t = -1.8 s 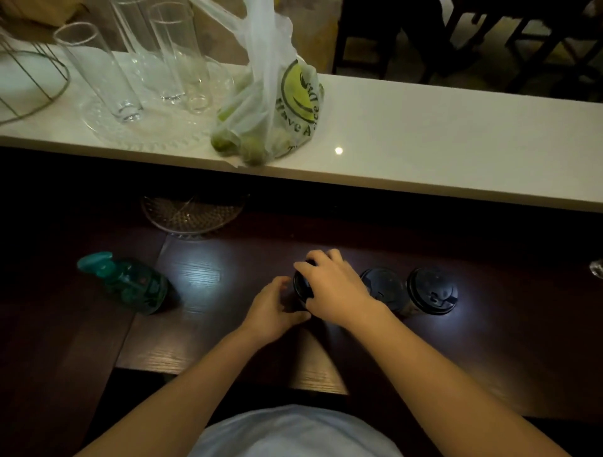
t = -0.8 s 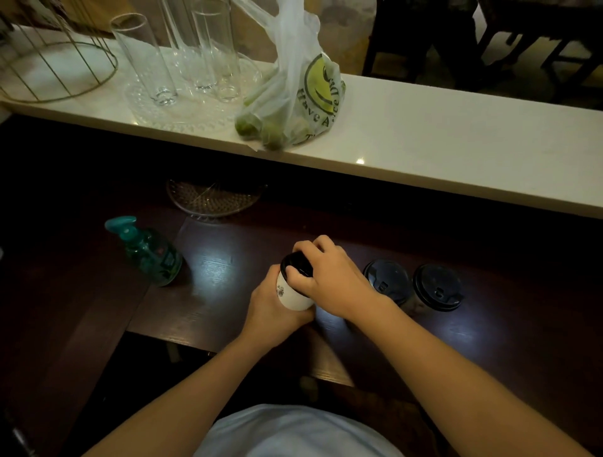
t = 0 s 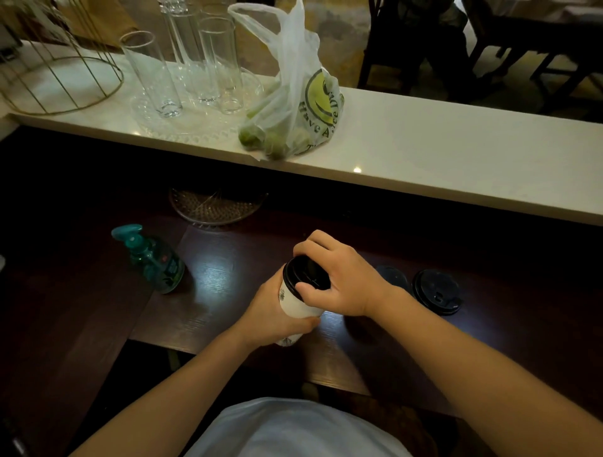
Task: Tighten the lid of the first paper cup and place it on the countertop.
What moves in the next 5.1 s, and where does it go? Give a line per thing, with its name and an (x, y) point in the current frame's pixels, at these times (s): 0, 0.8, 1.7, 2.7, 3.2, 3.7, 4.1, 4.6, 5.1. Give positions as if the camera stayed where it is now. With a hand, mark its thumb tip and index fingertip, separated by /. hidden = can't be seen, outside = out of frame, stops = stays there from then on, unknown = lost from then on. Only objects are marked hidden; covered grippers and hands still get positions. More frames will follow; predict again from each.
left hand: (317, 315)/(311, 273) (316, 310)/(301, 273) (289, 305)/(297, 272) (270, 276)/(290, 279) (270, 277)/(279, 267) (272, 275)/(274, 283) (272, 274)/(276, 281) (272, 276)/(282, 265) (268, 278)/(276, 276)
right hand: (294, 282)/(293, 256) (291, 271)/(289, 243) (322, 267)/(304, 266) (315, 275)/(299, 284) (318, 273)/(310, 295) (316, 282)/(302, 282) (318, 279)/(306, 281) (320, 279)/(307, 282) (316, 294)/(311, 285)

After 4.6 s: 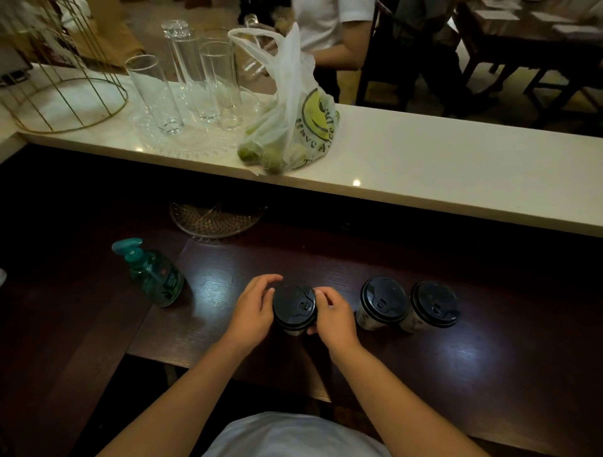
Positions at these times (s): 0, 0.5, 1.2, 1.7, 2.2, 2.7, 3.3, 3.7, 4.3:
left hand: (270, 289)/(280, 277) (266, 290)/(274, 288) (271, 290)/(274, 295) (272, 289)/(287, 280) (272, 290)/(280, 290) (275, 290)/(279, 296) (269, 298)/(279, 281) (272, 286)/(280, 288) (269, 295)/(281, 278)
right hand: (318, 292)/(305, 294) (314, 307)/(309, 298) (318, 297)/(307, 300) (319, 291)/(308, 297) (321, 300)/(310, 299) (320, 292)/(309, 304) (318, 299)/(304, 304) (317, 299)/(303, 300) (311, 279)/(302, 292)

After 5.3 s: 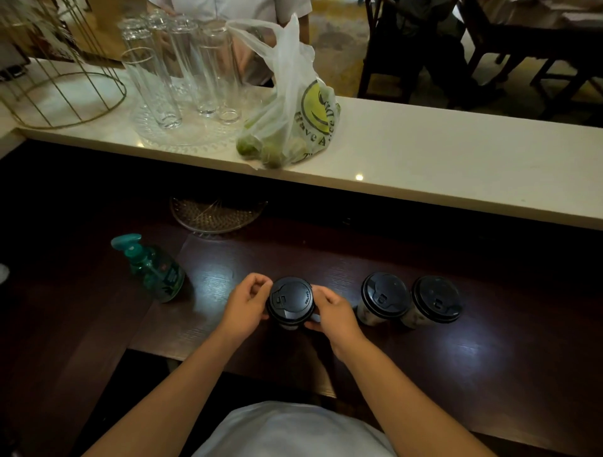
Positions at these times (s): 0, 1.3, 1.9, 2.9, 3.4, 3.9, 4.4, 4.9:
white paper cup with black lid: (290, 303) (295, 300) (280, 291) (293, 284) (305, 236) (323, 239) (309, 241) (293, 239)
left hand: (269, 284)/(273, 287) (270, 291)/(282, 286) (257, 264)/(267, 279) (267, 318)/(240, 295) stops
right hand: (314, 288)/(300, 287) (315, 279)/(300, 284) (297, 311)/(295, 275) (291, 312)/(289, 257) (299, 250)/(279, 221) (325, 261)/(303, 235) (296, 257)/(285, 224) (290, 268)/(291, 213)

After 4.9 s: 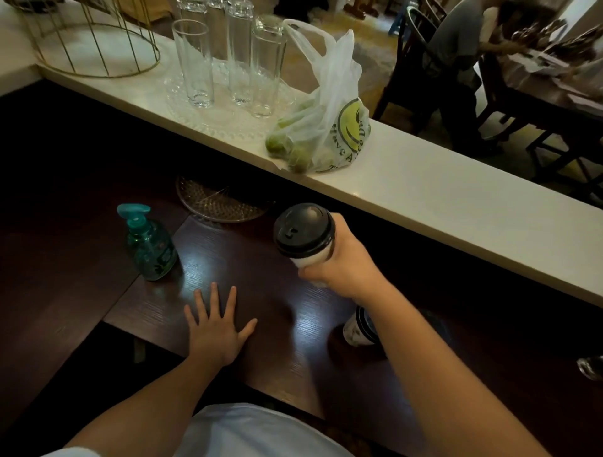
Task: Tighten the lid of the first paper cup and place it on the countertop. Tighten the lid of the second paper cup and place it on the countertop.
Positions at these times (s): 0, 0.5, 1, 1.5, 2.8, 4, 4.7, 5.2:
white paper cup with black lid: (309, 247) (305, 288) (323, 273) (366, 234) (412, 163) stops
white paper cup with black lid: (362, 327) (362, 327) (362, 327) (362, 327) (362, 327) (362, 327) (362, 327) (387, 335)
left hand: (254, 317)/(230, 286) (255, 318)/(231, 287) (301, 303)/(314, 270) (354, 259)/(364, 228) (392, 184)/(398, 160) (370, 199)/(364, 167) (353, 297)/(366, 285) (343, 338)/(348, 319)
right hand: (301, 275)/(311, 221) (294, 316)/(308, 267) (323, 303)/(324, 255) (359, 258)/(366, 228) (413, 184)/(424, 164) (406, 211)/(427, 200) (396, 317)/(406, 293) (381, 326)/(399, 290)

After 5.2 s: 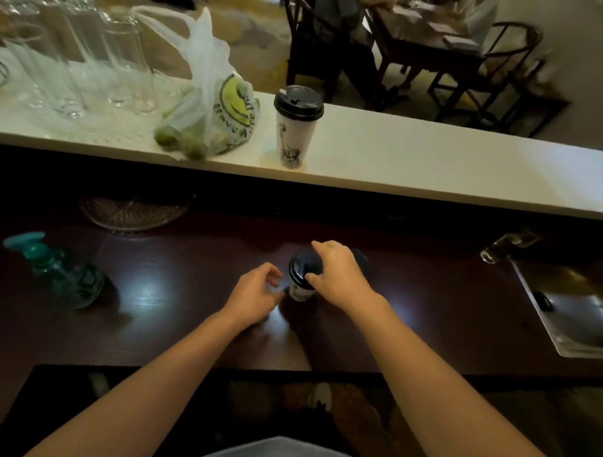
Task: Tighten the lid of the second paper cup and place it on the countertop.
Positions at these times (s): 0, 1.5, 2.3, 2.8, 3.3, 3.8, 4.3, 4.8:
white paper cup with black lid: (304, 276) (298, 264) (294, 259) (292, 257) (289, 251) (282, 253) (290, 261) (290, 262)
left hand: (281, 295)/(281, 278) (321, 277)/(297, 242) (315, 273)/(295, 240) (310, 271)/(296, 242) (311, 264)/(289, 231) (298, 262)/(274, 232) (309, 270)/(280, 237) (311, 273)/(286, 235)
right hand: (307, 273)/(316, 239) (296, 249)/(305, 233) (288, 235)/(291, 221) (288, 233)/(289, 221) (284, 232)/(285, 214) (283, 246)/(292, 219) (289, 234)/(297, 226) (287, 238)/(292, 226)

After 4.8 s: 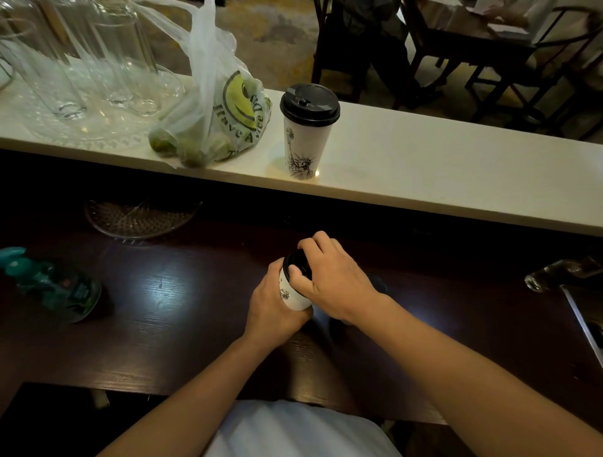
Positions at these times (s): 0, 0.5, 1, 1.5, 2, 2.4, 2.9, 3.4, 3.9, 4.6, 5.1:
white paper cup with black lid: (297, 284) (285, 286) (287, 296) (289, 301) (288, 300) (290, 297) (285, 300) stops
left hand: (319, 303)/(291, 257) (285, 311)/(280, 269) (267, 281)/(282, 284) (267, 280)/(282, 285) (265, 282)/(277, 273) (265, 284)/(282, 270) (261, 277)/(267, 287) (266, 276)/(274, 275) (259, 277)/(274, 267) (262, 276)/(273, 281) (262, 278)/(273, 275)
right hand: (289, 265)/(298, 248) (307, 271)/(300, 263) (308, 285)/(298, 280) (311, 290)/(295, 289) (311, 283)/(299, 291) (316, 288)/(304, 289) (308, 288)/(293, 288) (308, 282)/(298, 299) (313, 290)/(303, 291) (309, 289)/(297, 291) (308, 285)/(297, 297)

